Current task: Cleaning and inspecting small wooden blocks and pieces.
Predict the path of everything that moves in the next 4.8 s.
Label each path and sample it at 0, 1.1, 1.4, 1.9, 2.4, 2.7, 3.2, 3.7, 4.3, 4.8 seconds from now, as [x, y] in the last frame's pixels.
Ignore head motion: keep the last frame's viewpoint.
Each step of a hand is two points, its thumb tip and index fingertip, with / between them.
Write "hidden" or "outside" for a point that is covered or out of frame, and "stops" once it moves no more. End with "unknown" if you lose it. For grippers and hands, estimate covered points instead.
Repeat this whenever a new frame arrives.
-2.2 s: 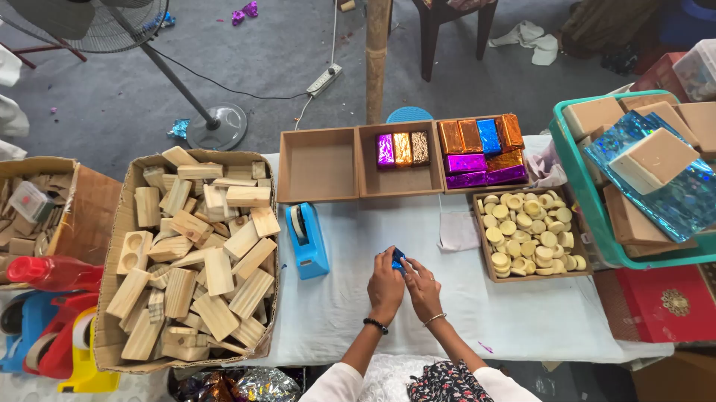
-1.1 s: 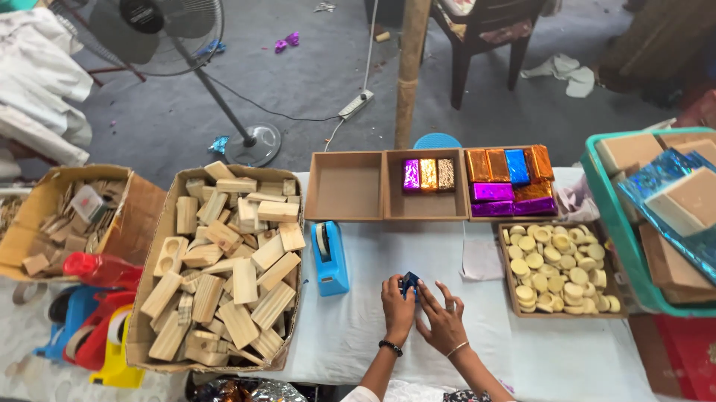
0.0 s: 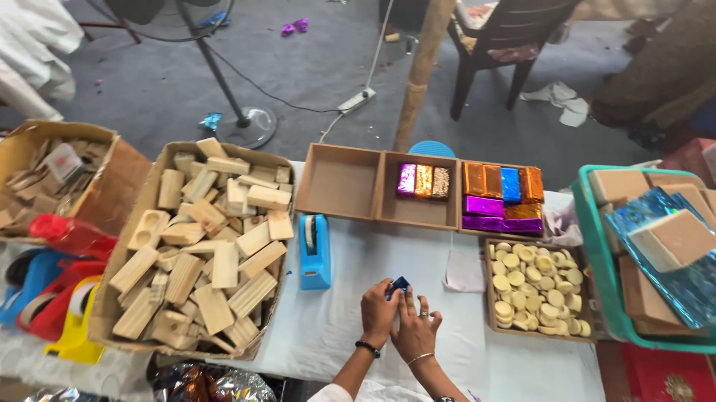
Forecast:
left hand: [399, 290]/[392, 279] [398, 313]/[400, 289] [392, 317]/[398, 292] [387, 318]/[398, 294] [382, 315]/[383, 286] [384, 314]/[395, 290] [388, 324]/[398, 295] [395, 325]/[394, 316] [392, 330]/[392, 298] [388, 324]/[397, 290]
right hand: [393, 321]/[403, 293] [402, 318]/[409, 297] [406, 299]/[422, 280] [409, 292]/[409, 281] [408, 303]/[403, 292] [405, 305]/[404, 291] [395, 273]/[386, 263] [313, 258]/[315, 260] [324, 282]/[326, 284] [412, 287]/[412, 285]

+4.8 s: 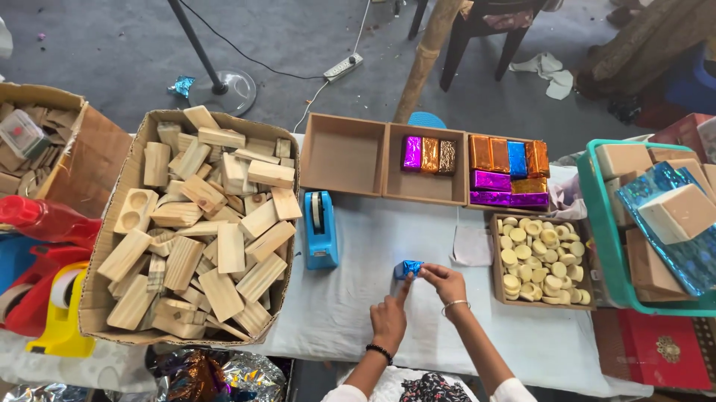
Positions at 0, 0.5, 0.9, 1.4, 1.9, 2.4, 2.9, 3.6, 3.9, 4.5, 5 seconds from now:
blue foil-wrapped block: [408, 269] [409, 273] [409, 276] [406, 271] [402, 283] [398, 285] [398, 289] [490, 250] [479, 188] [454, 163] [438, 155]
left hand: [395, 307]/[407, 273] [392, 310]/[407, 276] [390, 308]/[409, 281] [388, 306]/[402, 273] [389, 316]/[403, 289] [381, 310]/[377, 302] [387, 314]/[384, 309] [384, 311]/[383, 304] [384, 311]/[384, 305] [383, 310]/[381, 303] [436, 187]/[449, 166]
right hand: [422, 271]/[421, 268] [416, 274]/[420, 250] [419, 276]/[427, 253] [413, 278]/[432, 260] [406, 293]/[414, 266] [409, 315]/[417, 291] [413, 300]/[397, 278] [497, 262]/[483, 232] [484, 179]/[501, 167] [446, 280]/[449, 264] [456, 288]/[455, 267]

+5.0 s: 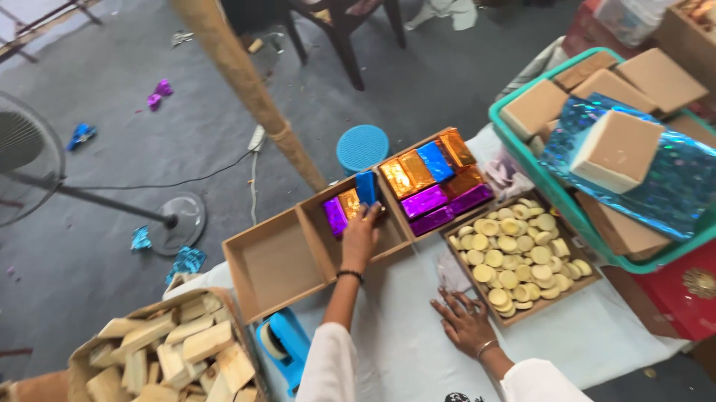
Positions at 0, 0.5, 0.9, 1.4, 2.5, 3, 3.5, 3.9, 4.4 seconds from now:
left hand: [375, 230]/[376, 204] [377, 213]/[383, 191] [382, 207]/[388, 183] [351, 216]/[322, 214] [386, 225]/[386, 224] [466, 399]/[462, 365] unknown
right hand: [445, 322]/[434, 300] [443, 322]/[433, 297] [447, 325]/[438, 299] [445, 324]/[435, 299] [442, 326]/[432, 303] [443, 325]/[435, 301] [438, 325]/[430, 300] [427, 316]/[421, 302] [435, 329]/[425, 313]

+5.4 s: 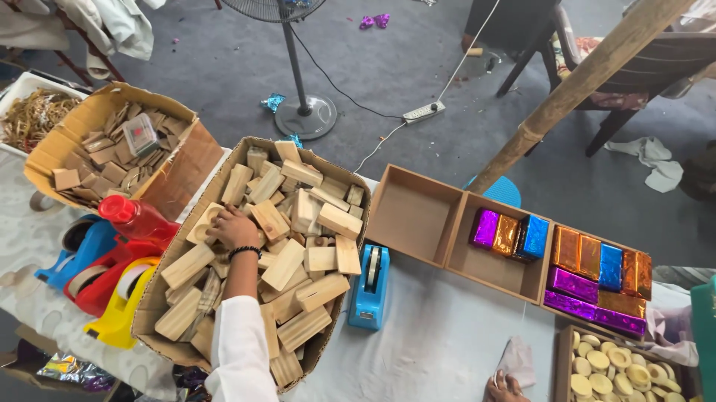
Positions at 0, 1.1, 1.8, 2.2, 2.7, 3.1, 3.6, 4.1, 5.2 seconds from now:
small pale pink cloth: [516, 362] [517, 363] [511, 345] [485, 350] [465, 351] [485, 353] [480, 346] [482, 353] [465, 355]
wooden block with two round hollows: [207, 224] [428, 315] [471, 368] [460, 369] [474, 358] [471, 365] [469, 364] [469, 368] [466, 361]
flat wooden piece: [187, 265] [444, 316] [526, 345] [501, 339] [508, 335] [518, 345] [502, 337] [500, 342] [491, 336]
left hand: [240, 218]/[225, 203] [409, 311]/[399, 284] [451, 367]/[450, 352] [441, 372]/[439, 355] [438, 361]/[443, 349] [451, 368]/[453, 352] [450, 367]/[446, 357] [449, 372]/[446, 358] [448, 369]/[440, 354]
right hand: [490, 392]/[488, 375] [512, 373]/[512, 361] [491, 371]/[493, 350] [470, 370]/[464, 344] [458, 380]/[449, 364] [497, 363]/[497, 349] [472, 366]/[474, 352] [483, 369]/[477, 353] [470, 368]/[459, 357]

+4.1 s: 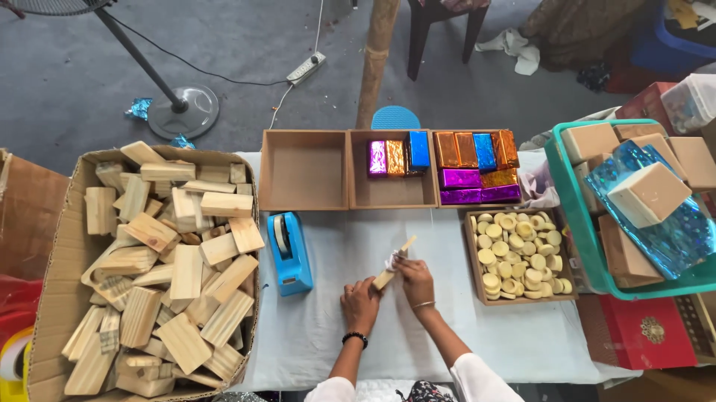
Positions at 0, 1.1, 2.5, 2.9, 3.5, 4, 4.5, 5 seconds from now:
small pale pink cloth: [396, 260] [384, 268] [384, 261] [362, 267] [381, 243] stops
wooden block with two round hollows: [385, 277] [382, 273] [380, 273] [380, 254] [373, 264] stops
flat wooden piece: [407, 245] [401, 243] [399, 238] [386, 228] stops
left hand: [378, 288]/[373, 278] [378, 287]/[368, 278] [381, 284]/[371, 278] [373, 280]/[366, 276] [379, 279]/[357, 263] stops
right hand: [401, 272]/[391, 262] [392, 277]/[379, 273] [392, 273]/[381, 267] [376, 275]/[367, 271] [385, 260]/[378, 259] [383, 258]/[377, 255] [384, 255]/[379, 250] [386, 253]/[383, 249]

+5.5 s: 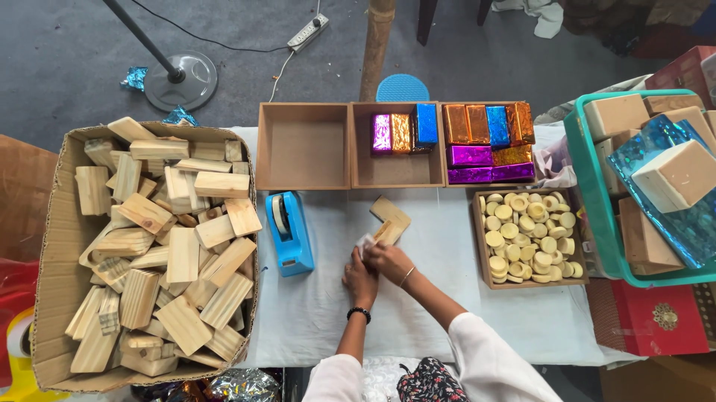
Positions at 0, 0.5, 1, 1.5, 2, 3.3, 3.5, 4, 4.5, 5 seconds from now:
small pale pink cloth: [365, 245] [384, 225] [379, 234] [373, 234] [388, 227] [413, 246] [425, 239] [429, 252] [424, 249] [410, 214]
wooden block with two round hollows: [380, 239] [378, 246] [376, 248] [377, 248] [381, 246] [402, 260] [404, 264] [415, 281] [423, 280] [404, 229]
left hand: [378, 263]/[359, 246] [384, 264]/[364, 245] [384, 265]/[364, 245] [382, 266]/[365, 244] [384, 265]/[368, 246] [397, 288]/[395, 292] [398, 292]/[396, 289] [405, 300]/[403, 313] [434, 296]/[419, 278] [401, 230]/[419, 216]
right hand: [382, 248]/[375, 240] [386, 251]/[379, 251] [384, 252]/[376, 250] [388, 237]/[386, 229] [386, 245]/[386, 240] [424, 263]/[422, 254] [423, 267]/[419, 261] [436, 254]/[432, 248] [441, 230]/[426, 244] [427, 240]/[430, 215]

